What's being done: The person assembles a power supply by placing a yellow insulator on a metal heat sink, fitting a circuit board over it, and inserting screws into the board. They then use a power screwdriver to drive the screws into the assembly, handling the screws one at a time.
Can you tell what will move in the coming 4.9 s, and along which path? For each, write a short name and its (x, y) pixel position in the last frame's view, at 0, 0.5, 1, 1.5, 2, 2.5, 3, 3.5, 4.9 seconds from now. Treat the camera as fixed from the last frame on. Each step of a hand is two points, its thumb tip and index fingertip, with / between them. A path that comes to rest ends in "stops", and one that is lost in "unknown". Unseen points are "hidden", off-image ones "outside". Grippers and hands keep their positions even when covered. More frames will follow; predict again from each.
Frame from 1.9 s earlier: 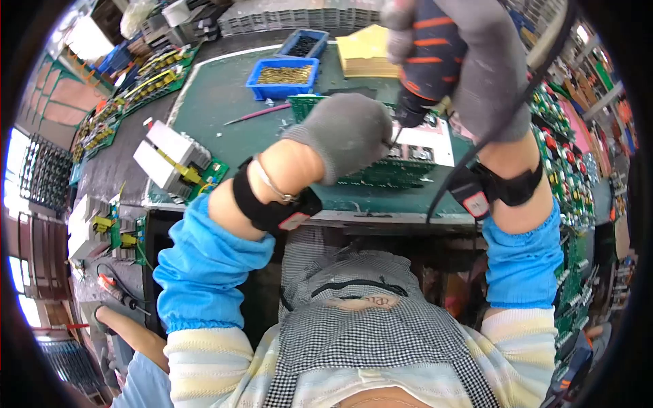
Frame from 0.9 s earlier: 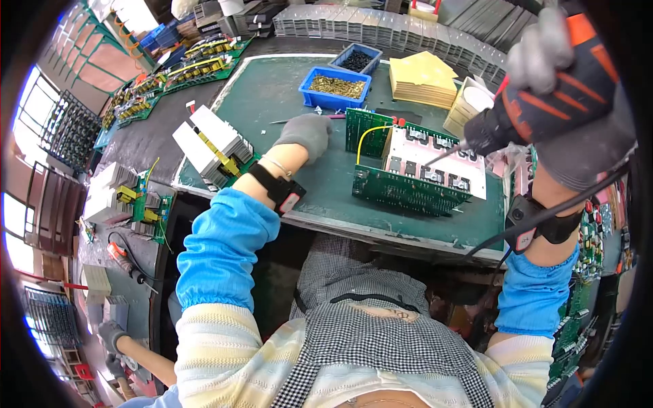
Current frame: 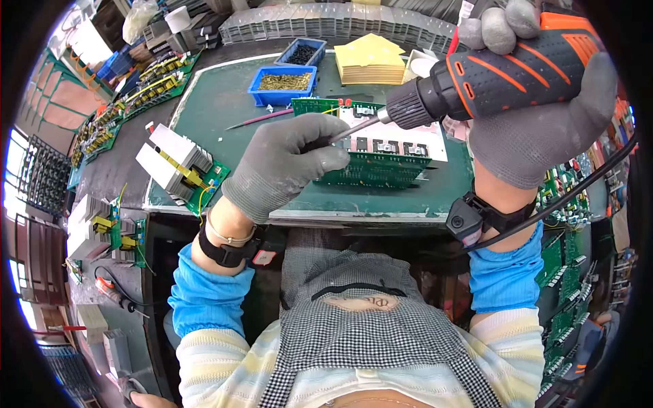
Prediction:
orange and black power screwdriver: (510, 73) (502, 73) (488, 65) (527, 80) (517, 82) (481, 59) (444, 64) (376, 55) (372, 56)
small screw with metal clip: (332, 142) (348, 150) (355, 156) (352, 145) (351, 153) (354, 148) (357, 141) (356, 147) (355, 147)
left hand: (341, 158)/(347, 139) (343, 165)/(349, 141) (353, 165)/(359, 141) (350, 160)/(352, 140) (356, 168)/(360, 147) (372, 145)/(377, 118) (335, 135)/(338, 116) (342, 152)/(344, 143) (341, 151)/(348, 138)

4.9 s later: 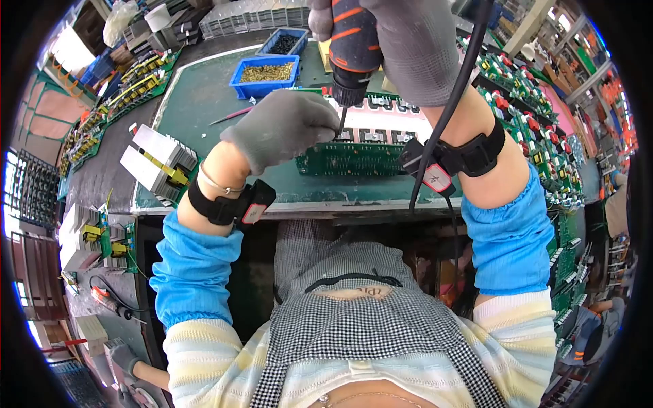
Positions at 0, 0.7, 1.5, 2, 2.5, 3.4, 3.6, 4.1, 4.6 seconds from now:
orange and black power screwdriver: (355, 36) (503, 17) (547, 193) (441, 136) (368, 187) (571, 217) (566, 198) (543, 179) (552, 161)
green circuit board and heat sink assembly: (362, 135) (375, 131) (414, 76) (371, 104) (320, 144) (332, 153) (391, 142) stops
left hand: (327, 139)/(333, 126) (333, 159)/(341, 127) (431, 77)/outside (334, 105)/(356, 79) (292, 188)/(282, 175) (329, 191)/(351, 99) (391, 168)/(403, 89) (267, 113)/(263, 104) (272, 90)/(285, 89)

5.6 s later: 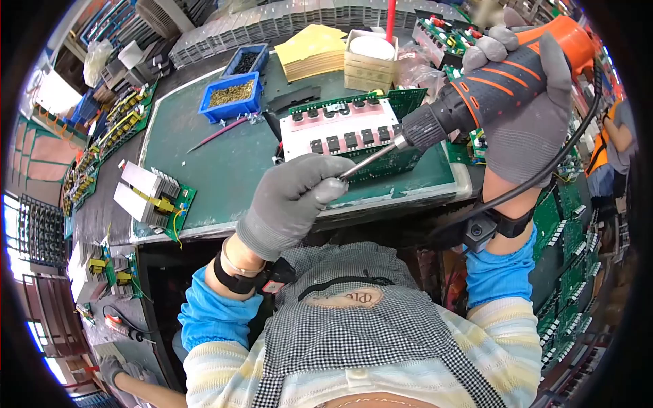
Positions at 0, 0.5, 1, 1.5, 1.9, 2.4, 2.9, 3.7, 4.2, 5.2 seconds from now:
orange and black power screwdriver: (500, 87) (519, 55) (487, 45) (499, 30) (538, 59) (538, 72) (530, 70) (452, 25) (435, 22) (411, 26)
small screw with metal clip: (342, 178) (383, 136) (381, 102) (379, 76) (403, 72) (402, 87) (401, 93) (389, 86) (382, 94) (382, 103)
left hand: (345, 188)/(346, 170) (382, 145)/(384, 122) (367, 133)/(368, 111) (376, 122)/(364, 64) (379, 153)/(385, 105) (362, 138)/(353, 77) (340, 162)/(329, 112) (369, 153)/(359, 81) (371, 151)/(365, 90) (363, 107)/(362, 104)
right hand: (550, 60)/(510, 32) (539, 70)/(531, 45) (480, 93)/(474, 68) (481, 87)/(473, 58) (508, 113)/(506, 87) (510, 125)/(513, 105) (507, 107)/(516, 90) (461, 22)/(451, 10) outside outside

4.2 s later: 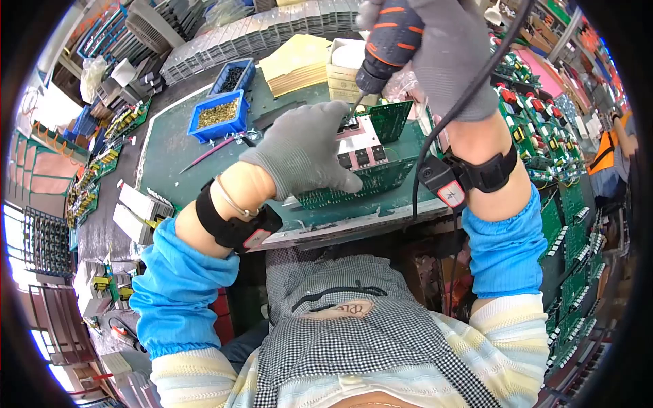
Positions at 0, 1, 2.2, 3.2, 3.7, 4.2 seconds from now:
orange and black power screwdriver: (396, 36) (364, 46) (340, 36) outside (315, 16) (435, 21)
small screw with metal clip: (349, 120) (350, 128) (345, 127) (332, 127) stops
left hand: (349, 175)/(341, 110) (340, 128)/(341, 124) (336, 128)/(335, 121) (248, 146)/(251, 130) (242, 157)/(246, 149) (202, 147)/(208, 142)
right hand: outside outside outside outside outside (419, 58)/(430, 29)

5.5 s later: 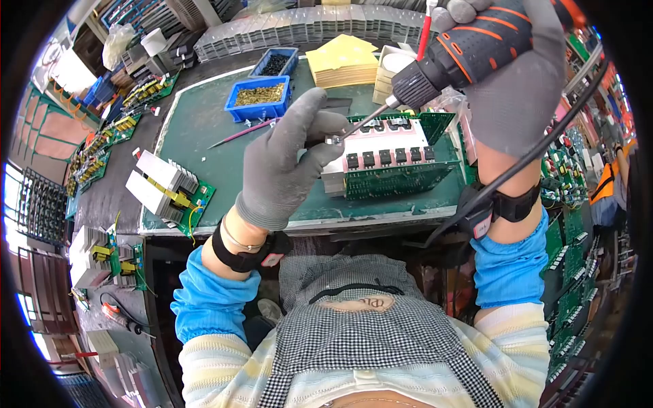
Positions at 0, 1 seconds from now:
orange and black power screwdriver: (480, 46) (403, 43)
small screw with metal clip: (336, 140) (342, 124)
left hand: (331, 150)/(317, 89) (321, 125)/(337, 109)
right hand: (476, 113)/(466, 87) (417, 91)/(418, 75)

